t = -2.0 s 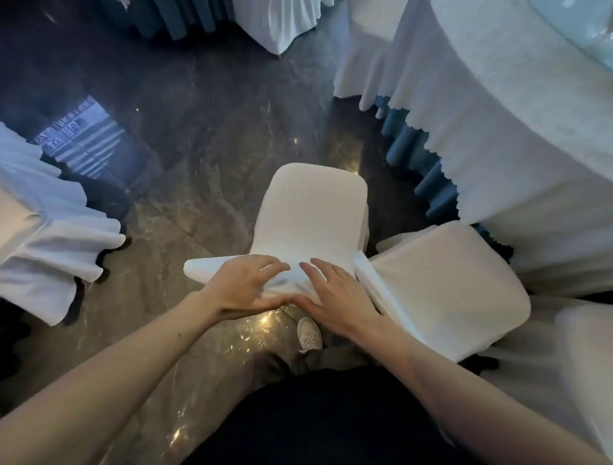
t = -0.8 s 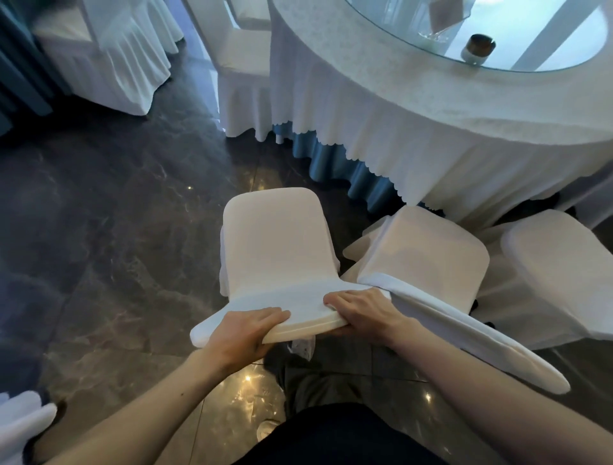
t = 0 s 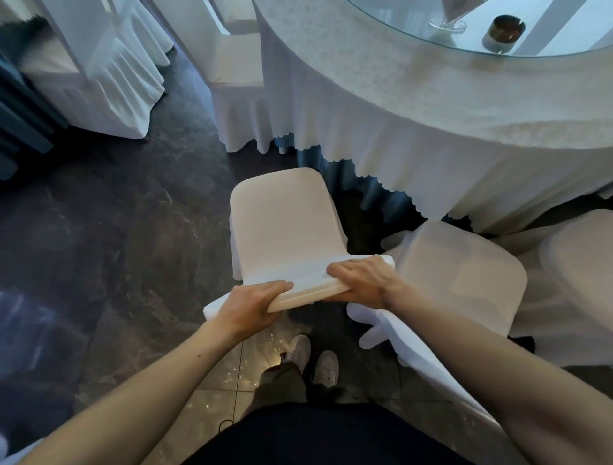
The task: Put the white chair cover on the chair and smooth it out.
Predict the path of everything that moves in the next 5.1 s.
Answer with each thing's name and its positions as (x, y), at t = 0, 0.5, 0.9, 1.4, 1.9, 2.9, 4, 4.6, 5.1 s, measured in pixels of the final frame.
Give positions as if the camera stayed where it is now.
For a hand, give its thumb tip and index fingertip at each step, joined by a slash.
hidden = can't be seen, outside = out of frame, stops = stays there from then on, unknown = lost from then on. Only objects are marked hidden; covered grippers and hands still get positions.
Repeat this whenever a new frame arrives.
white covered banquet chair: (289, 244) (294, 206) (299, 213) (277, 207) stops
white covered banquet chair: (450, 292) (450, 292) (450, 292) (450, 292) (440, 311) (428, 293) (444, 259) (448, 233) (467, 236)
left hand: (284, 307)/(291, 285) (301, 250)/(308, 235) (330, 267)/(328, 231) (500, 418)/(492, 363) (546, 459)/(519, 406) (503, 387)/(463, 353) (516, 310)/(498, 288) (520, 266)/(500, 248) (589, 296)/(569, 266)
right hand: (326, 294)/(334, 274) (341, 240)/(346, 224) (358, 248)/(363, 222) (518, 396)/(528, 353) outside/(586, 442) (528, 418)/(526, 394) (560, 336)/(564, 321) (549, 289)/(553, 282) (612, 309)/outside

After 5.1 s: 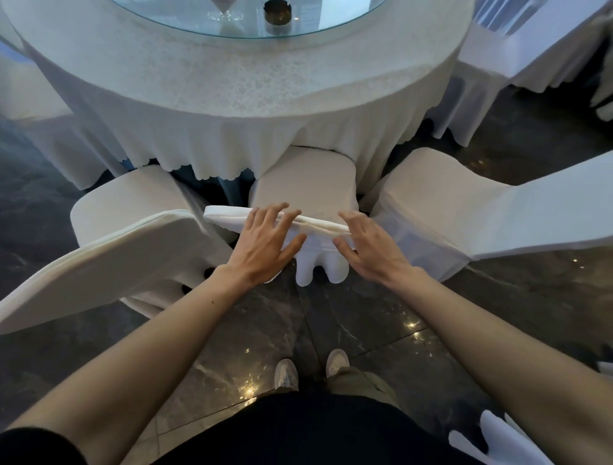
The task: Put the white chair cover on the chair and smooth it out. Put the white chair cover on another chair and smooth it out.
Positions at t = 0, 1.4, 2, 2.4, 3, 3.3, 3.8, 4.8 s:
white covered banquet chair: (306, 206) (294, 222) stops
white covered banquet chair: (460, 211) (460, 211) (453, 206) (447, 205) (435, 188) (424, 177) (416, 163) (415, 172)
left hand: (307, 236)/(301, 214) outside outside outside outside outside (610, 109)/(599, 106) outside
right hand: (339, 239)/(343, 215) outside outside outside outside outside (610, 93)/(600, 85) outside

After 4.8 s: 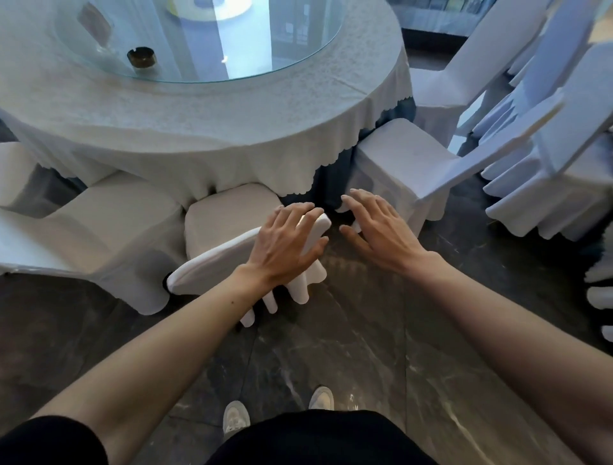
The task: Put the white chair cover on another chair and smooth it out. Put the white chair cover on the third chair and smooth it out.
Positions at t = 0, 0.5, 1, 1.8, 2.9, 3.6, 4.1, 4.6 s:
white covered banquet chair: (421, 168) (421, 168) (421, 168) (421, 168) (414, 169) (392, 158) stops
left hand: (327, 237)/(320, 211) (456, 204)/(444, 182) (513, 143)/(505, 128) (581, 112)/(563, 102) (538, 120)/(543, 101) (502, 104)/(493, 99) (541, 63)/(520, 61) (563, 8)/(545, 6)
right hand: (347, 225)/(351, 196) (475, 203)/(483, 176) (528, 144)/(536, 123) (599, 103)/(592, 88) (548, 107)/(541, 104) (512, 96)/(505, 95) (537, 63)/(521, 58) (567, 4)/outside

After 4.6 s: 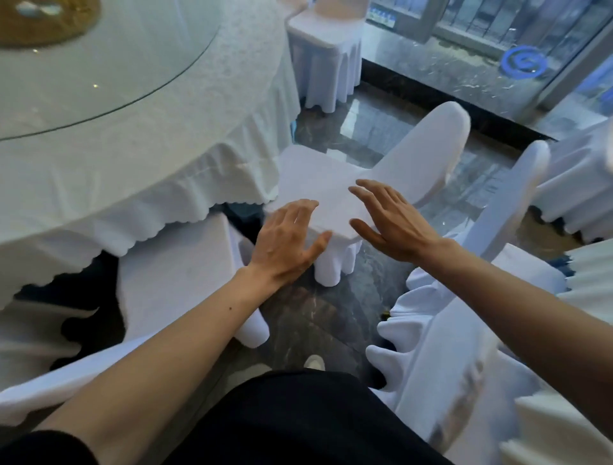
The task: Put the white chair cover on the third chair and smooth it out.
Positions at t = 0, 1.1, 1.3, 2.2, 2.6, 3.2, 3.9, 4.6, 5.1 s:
white covered banquet chair: (354, 187) (354, 187) (354, 187) (351, 198) (327, 186) (321, 180) outside stops
left hand: (330, 228)/(316, 203) (463, 120)/(436, 110) (476, 123)/(442, 114) (450, 153)/(435, 133) (422, 133)/(409, 114) (419, 127)/(403, 109) (344, 126)/(326, 120) (136, 267)/(94, 280) outside
right hand: (358, 215)/(360, 185) (458, 115)/(452, 103) (463, 114)/(451, 104) (448, 118)/(439, 119) (422, 102)/(413, 101) (420, 100)/(409, 97) (358, 119)/(338, 106) (161, 230)/(107, 226) outside

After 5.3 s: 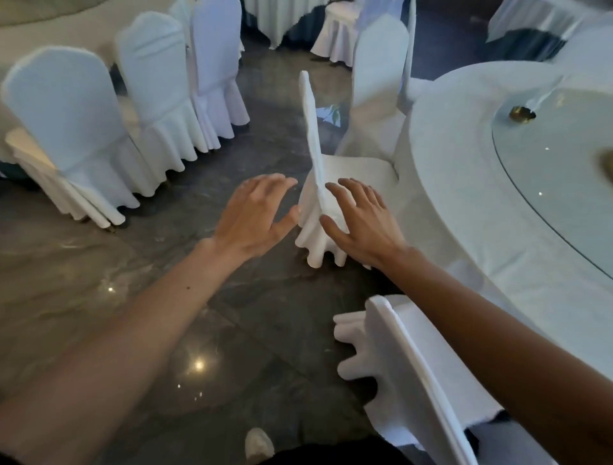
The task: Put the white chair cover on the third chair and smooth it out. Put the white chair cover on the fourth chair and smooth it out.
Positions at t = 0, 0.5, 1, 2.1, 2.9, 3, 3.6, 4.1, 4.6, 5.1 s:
white covered banquet chair: (340, 182) (340, 182) (340, 182) (341, 178) (318, 160) (318, 161) (332, 168) stops
left hand: (297, 205)/(291, 183) (271, 74)/(273, 65) (291, 46)/(302, 42) (302, 87)/(312, 93) (289, 60)/(291, 62) (288, 60)/(293, 63) (297, 67)/(301, 68) (301, 64)/(306, 67) (303, 36)/(320, 41) (338, 9)/(351, 13)
right hand: (324, 214)/(331, 186) (291, 80)/(303, 63) (300, 48)/(318, 45) (301, 108)/(310, 112) (276, 61)/(280, 80) (276, 65)/(279, 78) (287, 76)/(290, 87) (292, 77)/(294, 86) (299, 41)/(314, 45) (338, 12)/(353, 17)

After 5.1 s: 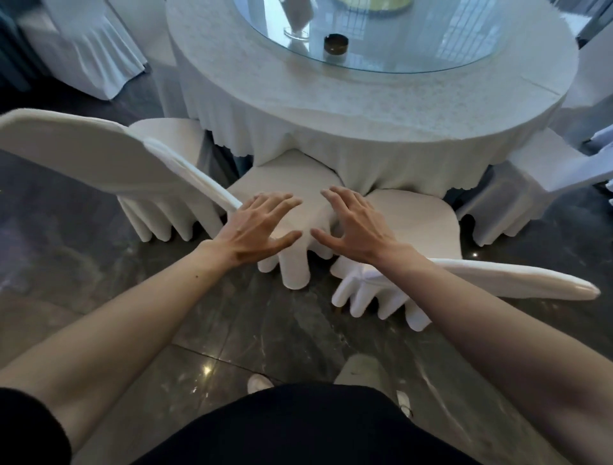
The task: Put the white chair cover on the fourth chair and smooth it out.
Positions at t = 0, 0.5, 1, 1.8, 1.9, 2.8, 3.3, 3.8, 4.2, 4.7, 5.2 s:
white covered banquet chair: (268, 197) (268, 197) (252, 199) (273, 223) (281, 228) (296, 236) (296, 233) (296, 237) (295, 239) (293, 232) (293, 232)
left hand: (296, 230)/(295, 199) (193, 183)/(195, 154) (174, 171)/(189, 161) (205, 216)/(223, 207) (220, 232)/(239, 221) (262, 253)/(276, 236) (261, 249)/(274, 232) (262, 255)/(277, 239) (265, 257)/(279, 244) (254, 243)/(261, 218) (96, 192)/(104, 168)
right hand: (309, 228)/(322, 190) (205, 188)/(221, 156) (188, 188)/(196, 170) (244, 229)/(245, 222) (263, 243)/(262, 234) (316, 259)/(308, 245) (314, 253)/(308, 242) (318, 264)/(310, 251) (319, 268)/(311, 253) (273, 240)/(279, 214) (126, 191)/(138, 155)

